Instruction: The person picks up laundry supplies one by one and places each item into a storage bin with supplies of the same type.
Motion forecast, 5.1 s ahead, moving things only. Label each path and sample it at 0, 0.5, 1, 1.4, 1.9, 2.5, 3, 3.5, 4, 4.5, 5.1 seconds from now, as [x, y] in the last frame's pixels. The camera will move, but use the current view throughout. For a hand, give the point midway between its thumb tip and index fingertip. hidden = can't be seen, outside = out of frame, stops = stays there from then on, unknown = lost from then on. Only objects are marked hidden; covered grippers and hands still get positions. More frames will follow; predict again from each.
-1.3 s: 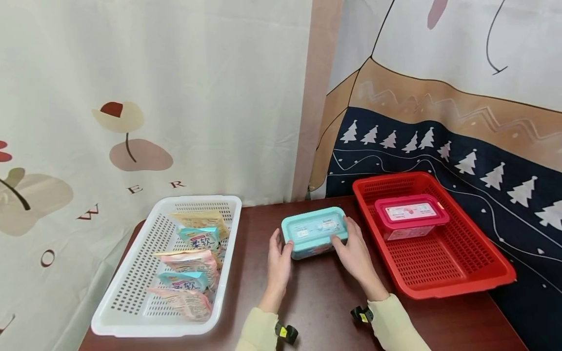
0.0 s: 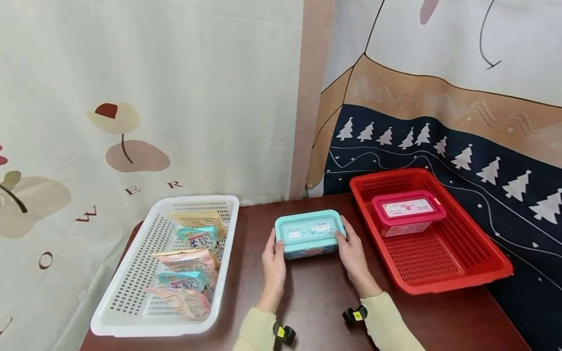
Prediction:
teal-lidded laundry pod box: [310, 233] [310, 233] [311, 232] [316, 230] [332, 225] [367, 223] [403, 221] [432, 228] [444, 235] [437, 246] [437, 248]
left hand: [269, 236] [268, 236] [268, 235] [271, 233] [285, 228] [320, 226] [357, 226] [391, 233] [408, 241] [411, 245] [420, 247]
right hand: [333, 224] [333, 225] [336, 224] [343, 223] [364, 219] [401, 214] [435, 211] [463, 217] [476, 223] [466, 231] [462, 233]

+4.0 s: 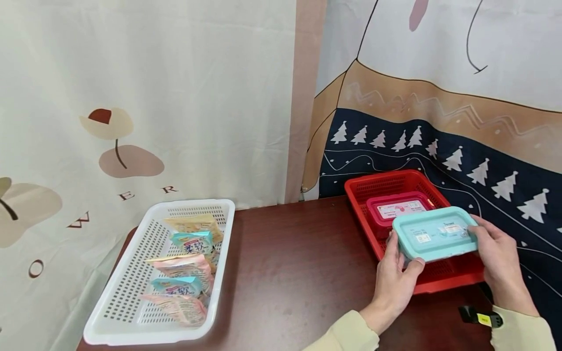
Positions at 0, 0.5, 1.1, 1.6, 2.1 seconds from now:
teal-lidded laundry pod box: [436, 235] [430, 246] [430, 248] [430, 249] [426, 249]
left hand: [402, 242] [405, 245] [414, 247] [400, 246] [378, 240]
right hand: [467, 222] [458, 231] [455, 233] [455, 230] [442, 226]

